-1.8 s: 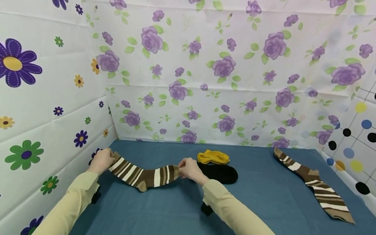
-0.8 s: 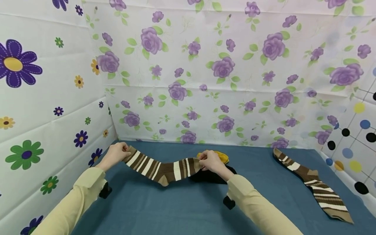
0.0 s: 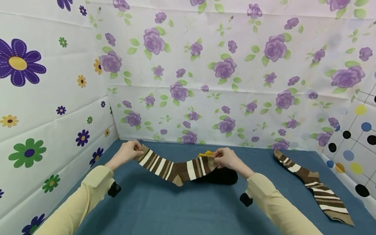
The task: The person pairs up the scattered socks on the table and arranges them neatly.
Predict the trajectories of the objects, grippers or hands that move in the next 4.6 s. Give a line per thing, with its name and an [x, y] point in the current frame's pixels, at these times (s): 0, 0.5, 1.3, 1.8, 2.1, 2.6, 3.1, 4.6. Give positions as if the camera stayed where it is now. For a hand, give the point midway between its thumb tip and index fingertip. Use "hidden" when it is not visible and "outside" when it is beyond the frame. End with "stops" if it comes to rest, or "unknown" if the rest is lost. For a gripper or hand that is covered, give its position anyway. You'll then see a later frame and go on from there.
brown striped sock: [178, 172] [188, 173] [203, 180] [208, 185] [212, 188] [215, 195] [215, 198] [216, 199]
left hand: [141, 151] [148, 153] [161, 160] [165, 165] [168, 169] [171, 176] [171, 180] [172, 184]
right hand: [211, 158] [221, 161] [236, 168] [243, 174] [246, 176] [249, 179] [251, 182] [250, 185]

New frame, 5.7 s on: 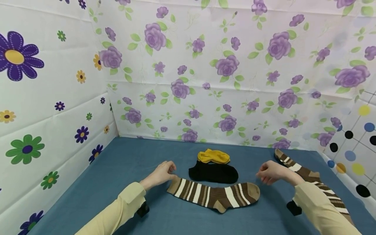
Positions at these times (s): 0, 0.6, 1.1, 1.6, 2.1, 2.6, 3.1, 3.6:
brown striped sock: [313, 179] [313, 179] [313, 179] [311, 181] [311, 181] [309, 180] [300, 181] [295, 183]
left hand: [175, 172] [183, 174] [190, 176] [200, 179] [207, 181] [206, 183] [210, 183] [221, 178]
right hand: [254, 175] [274, 169] [283, 167] [288, 166] [286, 167] [282, 168] [272, 173] [271, 173]

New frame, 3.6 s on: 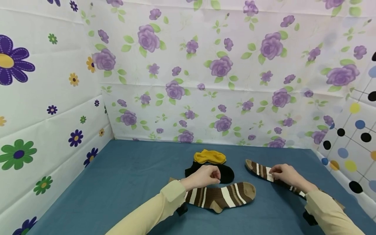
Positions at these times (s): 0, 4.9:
left hand: [216, 178] [246, 170]

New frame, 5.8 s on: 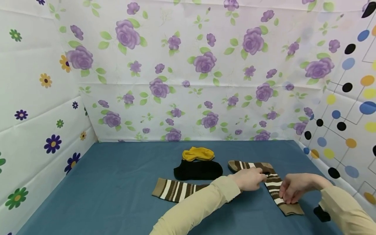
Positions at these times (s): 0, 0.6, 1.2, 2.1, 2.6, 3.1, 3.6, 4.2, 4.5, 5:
brown striped sock: [270, 174] [270, 174] [266, 176] [265, 175] [272, 180] [281, 184] [276, 183] [273, 184] [275, 185] [277, 183]
left hand: [258, 182] [276, 204] [272, 212] [267, 211] [265, 210] [264, 207] [264, 203] [261, 207] stops
right hand: [278, 193] [282, 186] [278, 184] [251, 165] [259, 172] [262, 166] [246, 160] [242, 163] [246, 162] [251, 160]

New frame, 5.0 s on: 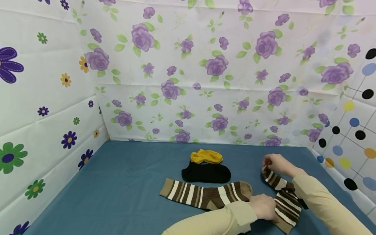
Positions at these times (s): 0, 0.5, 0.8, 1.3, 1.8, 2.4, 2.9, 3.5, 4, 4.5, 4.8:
brown striped sock: [288, 191] [290, 190] [291, 188] [289, 183] [280, 176] [271, 165] [262, 164] [251, 161] [245, 159] [235, 156] [230, 155]
right hand: [261, 165] [264, 162] [268, 157] [276, 147] [281, 141] [282, 137] [281, 136] [278, 136] [274, 136] [268, 135] [264, 136]

